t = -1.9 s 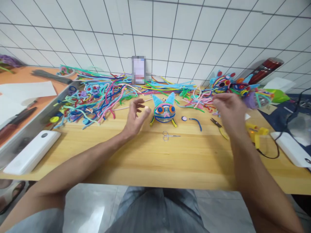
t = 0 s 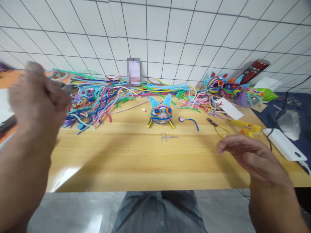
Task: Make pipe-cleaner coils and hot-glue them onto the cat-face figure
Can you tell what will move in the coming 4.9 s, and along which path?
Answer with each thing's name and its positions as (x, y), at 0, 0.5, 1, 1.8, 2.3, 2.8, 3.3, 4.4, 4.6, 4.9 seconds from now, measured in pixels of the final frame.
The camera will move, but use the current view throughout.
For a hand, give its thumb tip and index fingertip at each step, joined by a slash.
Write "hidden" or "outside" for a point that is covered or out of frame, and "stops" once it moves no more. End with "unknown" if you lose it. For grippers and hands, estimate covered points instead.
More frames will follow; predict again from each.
right hand: (244, 156)/(224, 144) (198, 129)/(197, 125) (176, 125)/(176, 120) (186, 119)/(185, 116) (156, 171)/(154, 143) (181, 153)/(179, 158) unknown

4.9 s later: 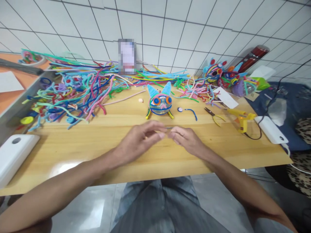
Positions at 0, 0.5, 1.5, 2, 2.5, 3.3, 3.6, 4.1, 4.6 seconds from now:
left hand: (164, 134)/(166, 128) (171, 113)/(183, 128) (209, 167)/(202, 128) (231, 168)/(221, 122) unknown
right hand: (170, 135)/(172, 141) (182, 125)/(168, 121) unknown

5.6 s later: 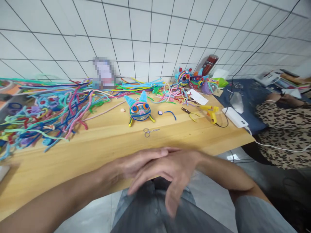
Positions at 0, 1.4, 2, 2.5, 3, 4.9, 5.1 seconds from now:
left hand: (172, 153)/(184, 161) (148, 141)/(149, 147) (147, 142)/(148, 147) (148, 142)/(148, 148) (148, 142)/(147, 149) (142, 133)/(141, 137) (147, 141)/(147, 146)
right hand: (153, 145)/(150, 127) (183, 109)/(185, 109) (177, 109)/(176, 109) (177, 110)/(175, 108) (188, 104)/(189, 100) (215, 114)/(223, 117) (206, 117)/(207, 119)

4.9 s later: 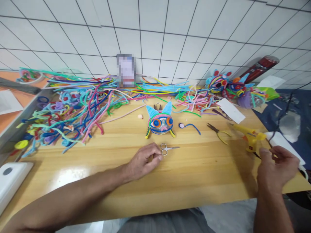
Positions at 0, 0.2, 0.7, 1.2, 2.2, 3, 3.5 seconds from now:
blue and white pipe-cleaner coil: (181, 126) (181, 126) (181, 126) (184, 126) (185, 126) (191, 121) (194, 121)
left hand: (161, 156)/(160, 160) (166, 167)/(164, 170) (168, 168)/(164, 171) (142, 132)/(142, 140) (137, 115)/(137, 114) (138, 115)/(138, 115) (138, 115)/(138, 116)
right hand: (260, 146)/(273, 151) (247, 149)/(246, 149) (187, 129)/(184, 124) (183, 128)/(183, 126) (185, 129)/(182, 125) (195, 119)/(188, 120) (198, 119)/(190, 120)

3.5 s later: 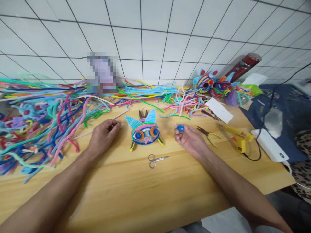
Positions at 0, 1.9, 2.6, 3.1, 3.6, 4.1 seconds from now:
yellow hot glue gun: (239, 138) (247, 136) (179, 153) (178, 154) stops
blue and white pipe-cleaner coil: (180, 129) (168, 139) stops
left hand: (120, 124)/(120, 125) (140, 151)/(128, 116) (149, 148)/(141, 124) stops
right hand: (184, 126)/(176, 127) (232, 141)/(226, 142) (176, 157)/(170, 148) (176, 157)/(170, 150) (175, 155)/(171, 150) (175, 156)/(171, 153)

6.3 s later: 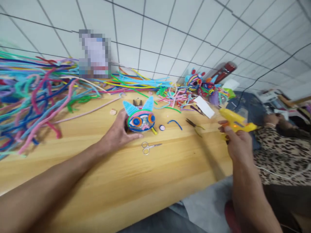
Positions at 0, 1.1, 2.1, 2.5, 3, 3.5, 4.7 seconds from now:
yellow hot glue gun: (236, 123) (217, 132) stops
blue and white pipe-cleaner coil: (162, 128) (162, 128) (140, 127) (139, 126) (141, 125) stops
right hand: (224, 126)/(222, 124) (165, 130)/(163, 127) (150, 127)/(147, 123) (149, 128)/(145, 120) (148, 126)/(146, 124) stops

